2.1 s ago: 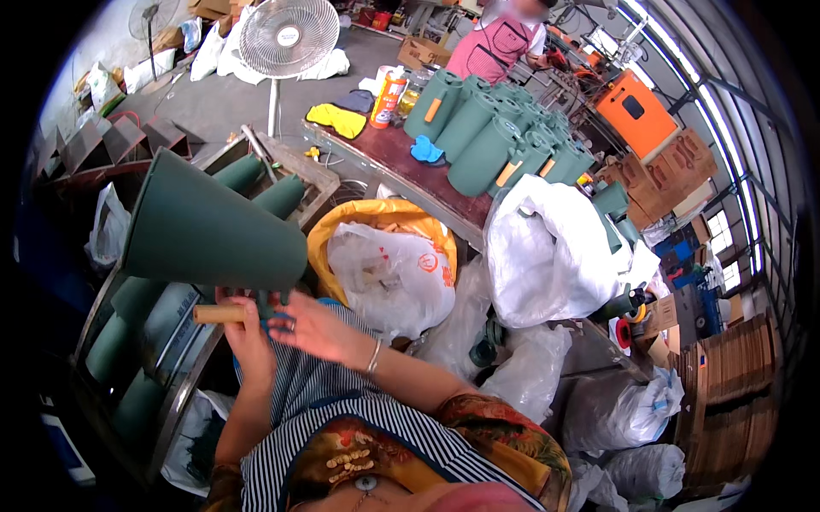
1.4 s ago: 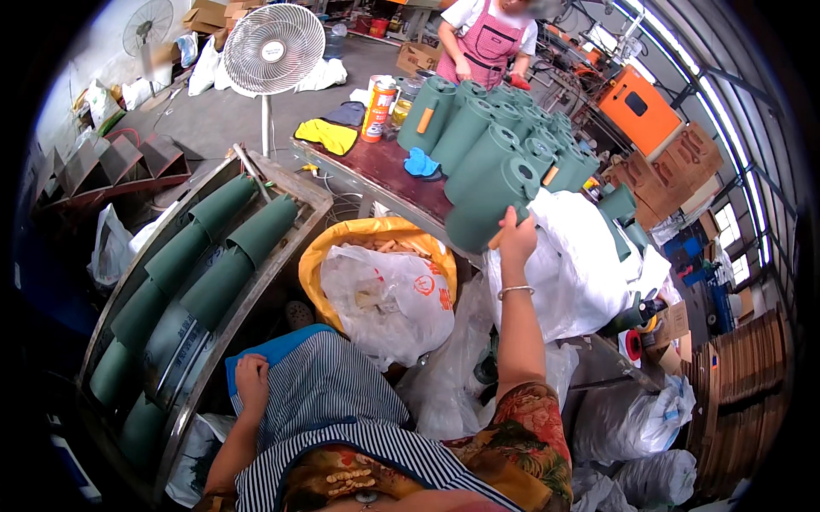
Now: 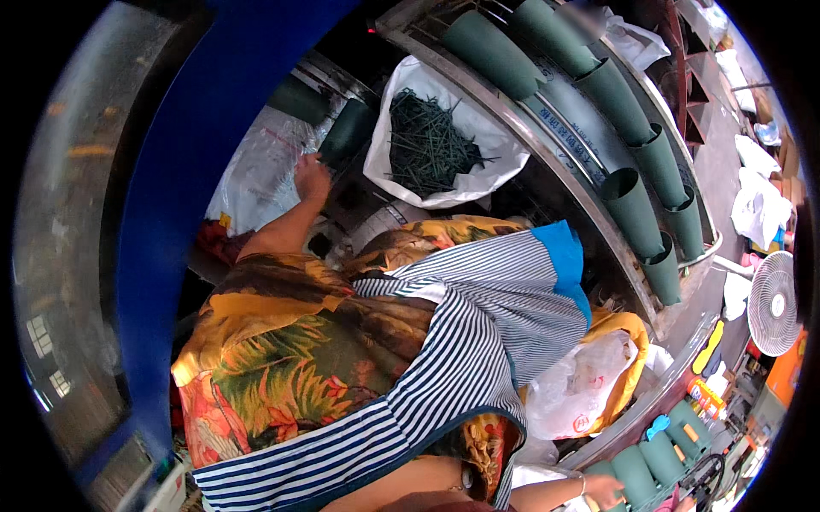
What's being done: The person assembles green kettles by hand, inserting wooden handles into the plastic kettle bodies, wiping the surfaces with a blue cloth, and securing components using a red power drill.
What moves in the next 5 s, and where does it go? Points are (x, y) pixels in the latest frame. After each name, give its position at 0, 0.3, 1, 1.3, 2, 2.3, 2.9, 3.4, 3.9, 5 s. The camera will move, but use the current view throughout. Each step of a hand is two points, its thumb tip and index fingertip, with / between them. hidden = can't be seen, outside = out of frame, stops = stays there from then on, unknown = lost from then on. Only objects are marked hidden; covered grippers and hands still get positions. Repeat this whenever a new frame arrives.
green plastic kettle body: (346, 132) (357, 122) (298, 157) (337, 140) (459, 171) (489, 160) (604, 151) (597, 141) stops
green plastic kettle body: (493, 54) (493, 54) (493, 54) (493, 54) (493, 54) (493, 54) (493, 54) (493, 54) (552, 56) (468, 51)
left hand: (324, 164)/(316, 155) (342, 154)/(342, 143) (268, 167)/(264, 168) (272, 132)/(283, 130) (452, 126)/(452, 140) (420, 84)/(449, 118) (604, 118)/(591, 101) (531, 88)/(533, 86) (533, 10)/outside (491, 13)/outside
right hand: (622, 488)/(622, 499) (646, 471)/(650, 477) (656, 319)/(665, 304) (450, 239)/(457, 190) (465, 253)/(471, 201) (516, 220)/(548, 184) (610, 323)/(624, 318) (567, 352)/(580, 350) (562, 355)/(574, 351) (647, 407)/(650, 415)

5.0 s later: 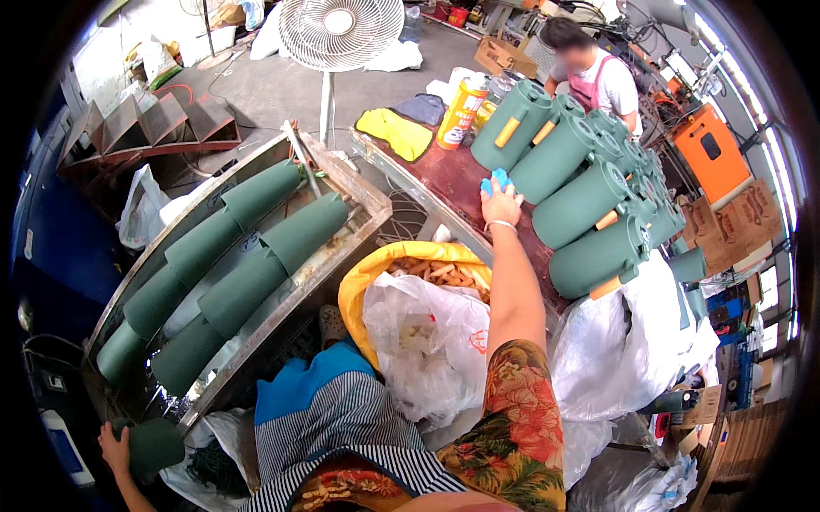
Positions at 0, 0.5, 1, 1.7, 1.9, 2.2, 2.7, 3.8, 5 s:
green plastic kettle body: (151, 445) (138, 455) (148, 476) (187, 439) (243, 420) (254, 415) (269, 404) (264, 447) (261, 419)
blue cloth: (497, 183) (269, 325) (139, 445) (152, 399) (184, 418) (432, 212) (514, 193) stops
wooden handle: hidden hidden hidden hidden hidden hidden hidden (267, 436) (194, 422)
left hand: (124, 432)/(108, 422) (131, 464)/(116, 461) (185, 500)/(169, 499) (196, 497)/(175, 462) (191, 453)/(205, 438) (195, 434)/(203, 424) (213, 429)/(214, 424) (192, 424)/(234, 445) (198, 439)/(188, 425)
right hand: (480, 191)/(494, 179) (277, 338)/(279, 308) (162, 450)/(137, 447) (187, 370)/(164, 376) (228, 371)/(203, 376) (446, 198)/(428, 197) (449, 275)/(455, 272) (278, 448)/(265, 430) (498, 402)/(496, 404)

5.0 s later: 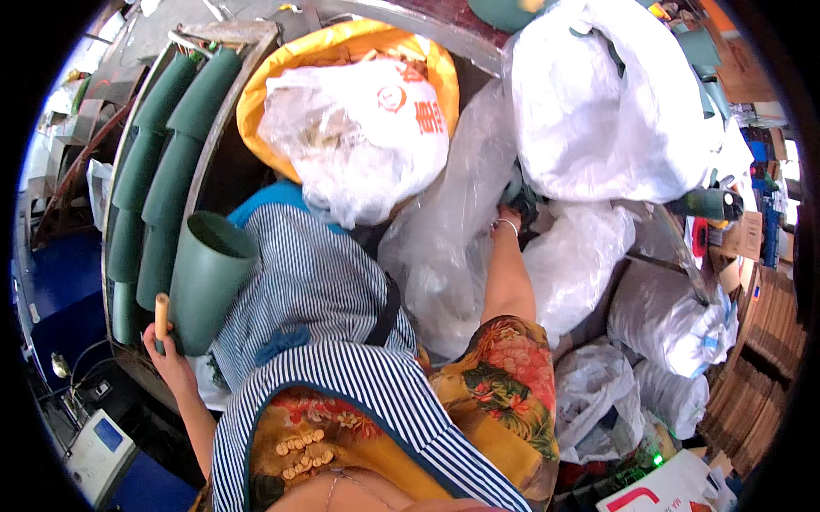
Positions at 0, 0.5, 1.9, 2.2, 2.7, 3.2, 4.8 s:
green plastic kettle body: (209, 282) (215, 260) (173, 334) (200, 346) (219, 284) (215, 254) (169, 234)
wooden handle: (161, 316) (165, 295) (119, 294) (155, 288) (230, 347) (196, 308) (172, 293)
round green kettle base: hidden hidden (152, 342) (187, 360) (250, 245) (173, 221) hidden
left hand: (167, 330)/(160, 322) (170, 313)/(165, 304) (105, 321)/(122, 309) (136, 300)/(151, 306) (203, 354)/(196, 352) (208, 322)/(208, 309) (170, 288)/(178, 272)
right hand: (506, 200)/(506, 204) (502, 188)/(519, 183) (195, 400)/(151, 340) (233, 420)/(193, 395) (240, 195)/(243, 214) (611, 51)/(619, 53) (204, 250)/(150, 249)

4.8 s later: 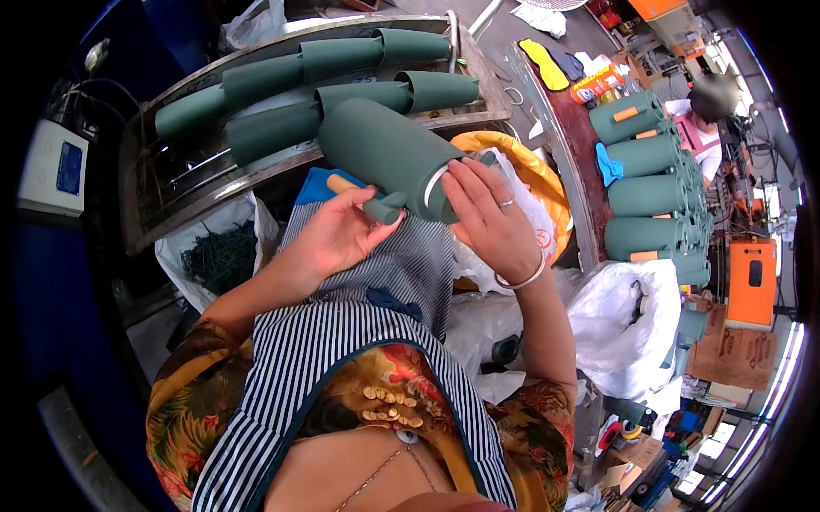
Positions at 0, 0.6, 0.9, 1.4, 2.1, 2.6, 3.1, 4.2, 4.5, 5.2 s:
green plastic kettle body: (388, 154) (361, 132) (367, 122) (608, 173) (638, 199) stops
wooden handle: (343, 187) (335, 181) (349, 189) (566, 207) (617, 217) (643, 223) stops
round green kettle base: hidden (295, 107) (297, 81) hidden hidden hidden hidden hidden hidden hidden
green kettle lid: (448, 189) (424, 169) (447, 180) (688, 253) (676, 195) (660, 187) stops
clear plastic bag with pastry: hidden hidden hidden hidden (484, 255) (471, 244) (476, 266) (456, 286) (433, 256) (416, 257)
white plastic bag with red print: (525, 218) (525, 218) (525, 218) (525, 218) (525, 218) (513, 214) (504, 216) stops
left hand: (368, 189)/(384, 189) (368, 188)/(368, 183) (382, 199)/(374, 189) (528, 199)/(536, 180) (458, 195)/(459, 184) (459, 217)/(451, 203) (466, 233)/(469, 237) (441, 250)/(462, 242) (405, 203)/(412, 185) (361, 177)/(409, 180)
right hand: (458, 219)/(449, 175) (440, 177)/(479, 136) (448, 183)/(428, 185) (595, 224)/(591, 218) (658, 211)/(663, 230) (488, 249)/(494, 248) (508, 264)/(506, 266) (466, 273)/(473, 253) (443, 267)/(464, 236) (435, 274)/(447, 246)

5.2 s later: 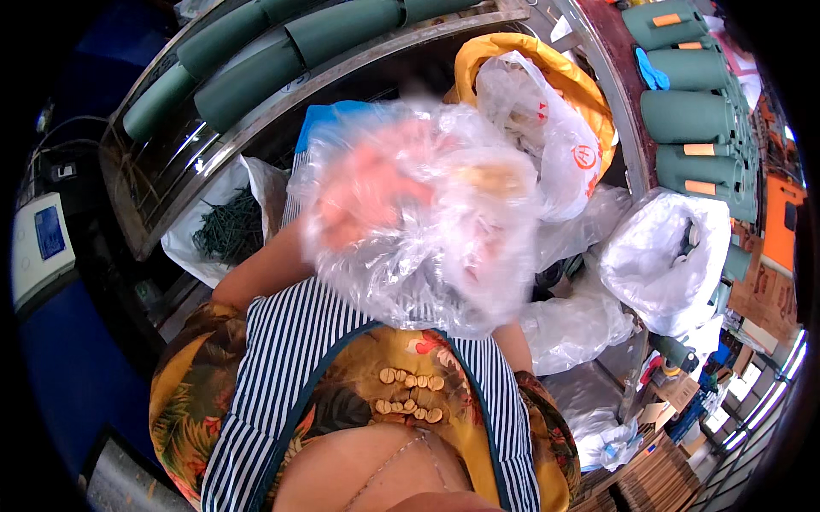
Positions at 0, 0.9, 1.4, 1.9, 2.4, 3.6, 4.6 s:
clear plastic bag with pastry: (429, 211) (480, 323) (452, 313) (455, 444) (424, 471) (360, 482) (367, 484)
left hand: (342, 117)/(407, 108) (404, 198)/(460, 170) (398, 279)/(460, 222) (380, 455)/(427, 420) (418, 489)/(447, 473) (504, 472)/(467, 455) (457, 481)/(447, 458)
right hand: (461, 218)/(472, 179) (562, 188)/(554, 168) (580, 191)/(579, 172) (565, 251)/(569, 233) (450, 261)/(461, 241) (433, 282)/(454, 267) (461, 373)/(505, 349)

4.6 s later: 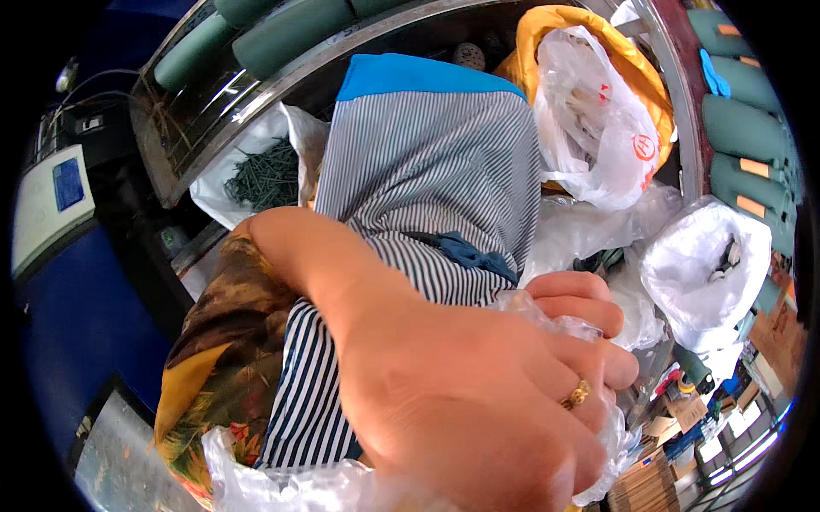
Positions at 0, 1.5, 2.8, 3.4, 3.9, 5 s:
clear plastic bag with pastry: (384, 484) (469, 188) stops
white plastic bag with red print: (594, 118) (589, 117) (610, 123) (610, 124) (610, 122) (622, 120)
left hand: (494, 504)/(485, 474) (422, 174)/(437, 165) (567, 104)/(564, 98) (567, 111)/(561, 108) (561, 107)/(556, 104) (556, 106)/(548, 103)
right hand: (517, 378)/(567, 354) (564, 127)/(572, 132) (578, 119)/(582, 115) (574, 109)/(572, 106) (576, 113)/(571, 111) (581, 128)/(578, 125)

